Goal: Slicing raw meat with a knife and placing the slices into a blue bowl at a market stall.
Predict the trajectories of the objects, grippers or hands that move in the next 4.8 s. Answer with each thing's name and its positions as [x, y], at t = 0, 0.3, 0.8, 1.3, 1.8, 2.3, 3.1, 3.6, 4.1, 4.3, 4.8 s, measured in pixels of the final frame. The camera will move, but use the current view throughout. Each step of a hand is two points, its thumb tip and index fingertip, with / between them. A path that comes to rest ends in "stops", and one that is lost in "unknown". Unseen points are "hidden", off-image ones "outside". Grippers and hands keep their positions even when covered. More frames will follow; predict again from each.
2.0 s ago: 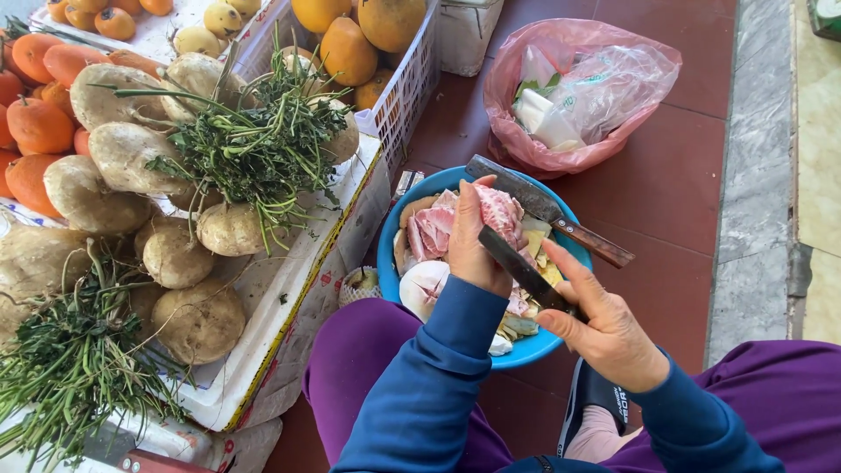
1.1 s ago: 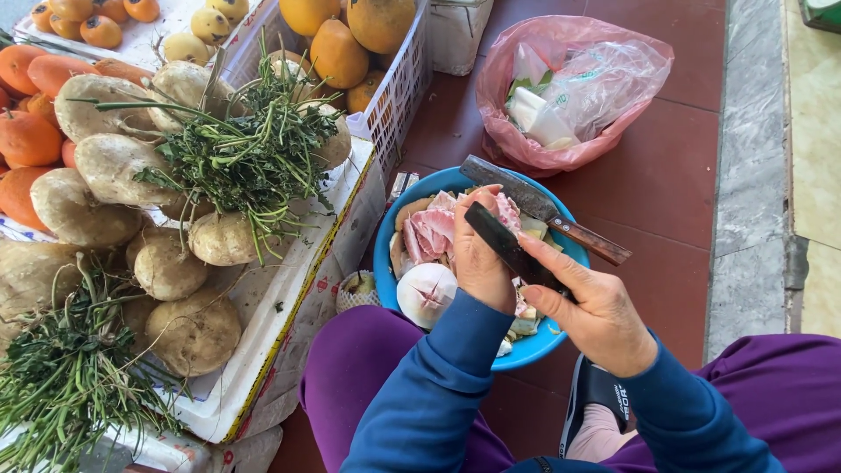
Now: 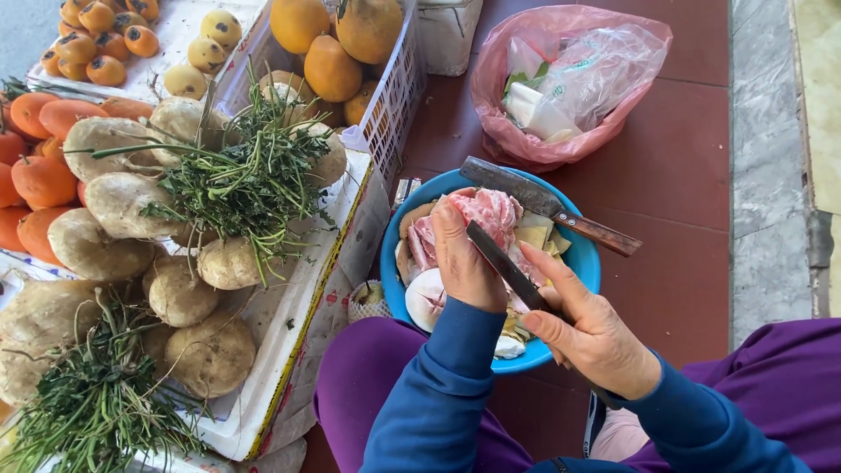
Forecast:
small wooden-handled knife: [528, 292] [530, 286] [544, 266] [619, 273] [608, 298] [541, 282] [628, 283] [522, 305] [529, 337] stops
pink pomelo segment: [486, 236] [488, 235] [509, 253] [527, 245] [512, 244] [498, 241] [526, 254] [503, 246] [502, 232] [523, 237] outside
left hand: [444, 212]/[472, 195] [448, 213]/[479, 199] [476, 215]/[494, 206] [510, 212]/[528, 206] [484, 210]/[512, 211] [468, 216]/[495, 212] [514, 222]/[533, 235] [475, 209]/[508, 215] [466, 203]/[485, 198] [481, 203]/[510, 200] [469, 204]/[472, 201]
right hand: [528, 314]/[525, 243] [524, 308]/[520, 239] [541, 291]/[527, 237] [609, 264]/[571, 221] [590, 287]/[571, 220] [539, 308]/[534, 238] [598, 265]/[563, 215] [512, 323]/[519, 286] [547, 228]/[549, 183] [535, 242]/[528, 212] outside

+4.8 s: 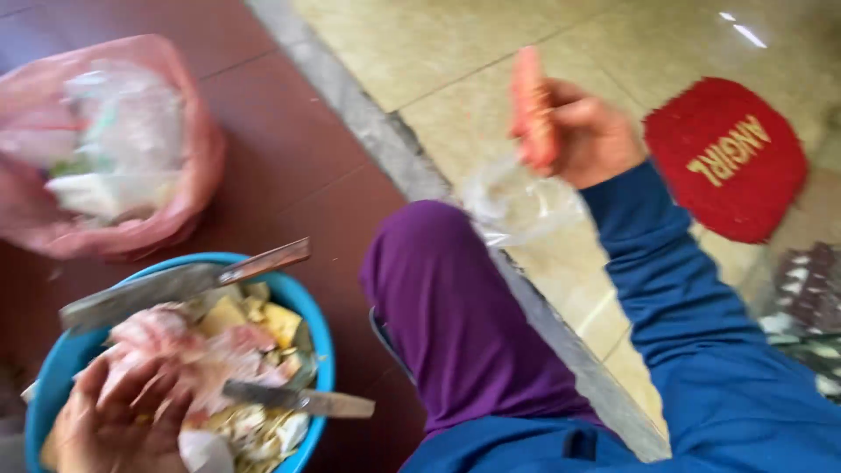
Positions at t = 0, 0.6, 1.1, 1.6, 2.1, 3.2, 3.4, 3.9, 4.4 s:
pink pomelo segment: [532, 108] [569, 166] [563, 158] [570, 157] [567, 153] [575, 171] [579, 171] hidden hidden
clear plastic bag: [519, 204] [519, 204] [519, 204] [519, 204] [519, 204] [568, 185] [576, 187] [571, 197] hidden
left hand: [89, 384]/[105, 363] [207, 340]/[202, 329] [230, 344]/[223, 335] [245, 331]/[240, 323] [265, 328]/[256, 318] [261, 340]/[257, 336] [264, 339]/[259, 335] [266, 333]/[261, 330] [184, 385]/[163, 390]
right hand: [557, 113]/[522, 89] [555, 155]/[562, 164] [565, 172]/[572, 149] [574, 162]/[579, 148] [564, 167]/[572, 160] [575, 167]/[578, 156] [576, 162]/[582, 155] [570, 172]/[569, 163] unknown

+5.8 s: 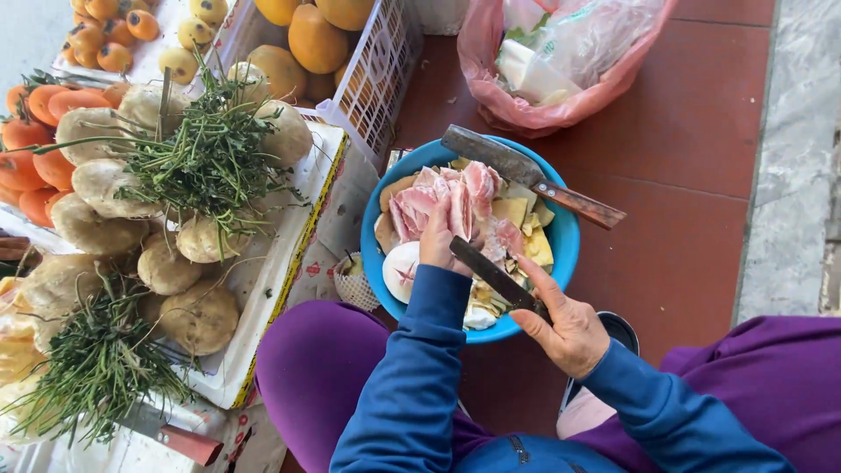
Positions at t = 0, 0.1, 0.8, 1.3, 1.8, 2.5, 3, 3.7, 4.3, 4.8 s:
small wooden-handled knife: [513, 292] [520, 289] [494, 341] stops
pink pomelo segment: [459, 210] [461, 224] [452, 253] [459, 260] [468, 261] [490, 243] [491, 248] [468, 245] [446, 242] [441, 250]
left hand: [440, 191]/[456, 202] [447, 201]/[470, 207] [423, 223]/[461, 216] [436, 223]/[454, 225] [447, 225]/[461, 225] [488, 247]/[492, 217] [489, 239]/[504, 228] [471, 234]/[477, 223] [445, 244]/[427, 214] [416, 223]/[428, 212]
right hand: [516, 312]/[519, 257] [530, 312]/[528, 259] [490, 256]/[493, 245] [469, 245]/[468, 240] [481, 247]/[474, 245] [501, 244]/[498, 248] [505, 243]/[502, 246] [506, 246]/[504, 249] [461, 274]/[461, 271] [472, 272]/[473, 264]

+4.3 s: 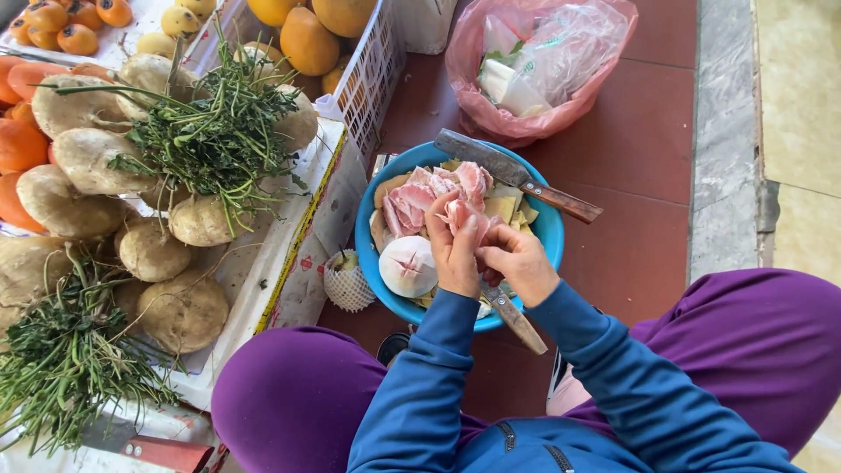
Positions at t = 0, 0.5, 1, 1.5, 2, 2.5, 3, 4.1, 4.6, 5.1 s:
pink pomelo segment: [463, 221] [454, 230] [466, 231] [474, 240] [460, 226] [500, 232] [498, 231] [500, 233] stops
left hand: [467, 219]/[447, 192] [432, 204]/[440, 195] [441, 200]/[444, 202] [463, 205]/[474, 203] [456, 201]/[446, 198] [492, 212]/[485, 202] [485, 211]/[481, 202] [491, 213]/[497, 197] [469, 209]/[502, 193] [482, 213]/[499, 195]
right hand: [473, 253]/[472, 252] [486, 250]/[485, 243] [494, 240]/[494, 242] [520, 192]/[524, 196] [486, 258]/[479, 225] [527, 202]/[526, 181] [514, 213]/[513, 204] [516, 215]/[514, 211] [510, 210]/[509, 214] [514, 222]/[508, 222]

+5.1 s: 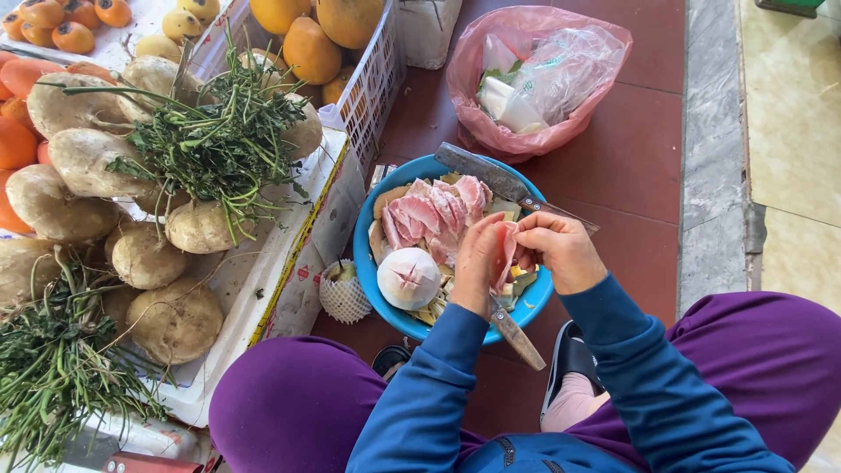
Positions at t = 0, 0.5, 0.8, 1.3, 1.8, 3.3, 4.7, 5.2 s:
pink pomelo segment: [505, 252] [500, 251] [463, 237] [456, 240] [467, 247] [455, 235] [495, 231] [497, 233]
left hand: [486, 228]/[501, 210] [481, 227]/[501, 221] [446, 216]/[464, 202] [434, 222]/[437, 207] [439, 219]/[454, 220] [431, 210]/[457, 203] [490, 225]/[481, 206] [494, 227]/[483, 205]
right hand: [516, 237]/[511, 237] [518, 244]/[514, 248] [506, 247]/[501, 254] [482, 263]/[482, 264] [480, 270]/[481, 269] [504, 238]/[506, 237] [507, 232]/[508, 223] [512, 230]/[513, 224]

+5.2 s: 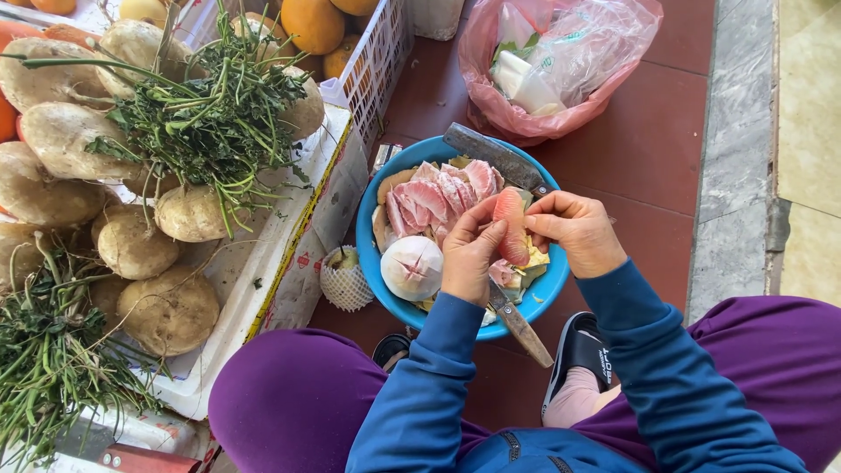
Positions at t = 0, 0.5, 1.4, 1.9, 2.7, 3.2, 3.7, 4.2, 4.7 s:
small wooden-handled knife: [515, 322] [515, 322] [515, 322] [515, 322] [515, 322] [515, 322] [515, 322] [501, 300] [548, 282]
pink pomelo segment: [511, 226] [512, 227] [502, 223] [507, 225] [502, 221] [499, 218] [486, 218] [475, 227] [461, 222]
left hand: [510, 219]/[497, 195] [512, 222]/[499, 196] [500, 213]/[485, 191] [504, 216]/[492, 193] [492, 212]/[484, 197] [495, 210]/[480, 190] [474, 204]/[473, 186] [449, 197]/[473, 188] [432, 194]/[459, 182]
right hand: [528, 222]/[529, 216] [530, 228]/[528, 222] [536, 229]/[535, 223] [527, 240]/[524, 235] [526, 238]/[524, 233] [523, 234]/[520, 230] [552, 230]/[553, 232] [499, 318]/[498, 270] [548, 293]/[546, 230]

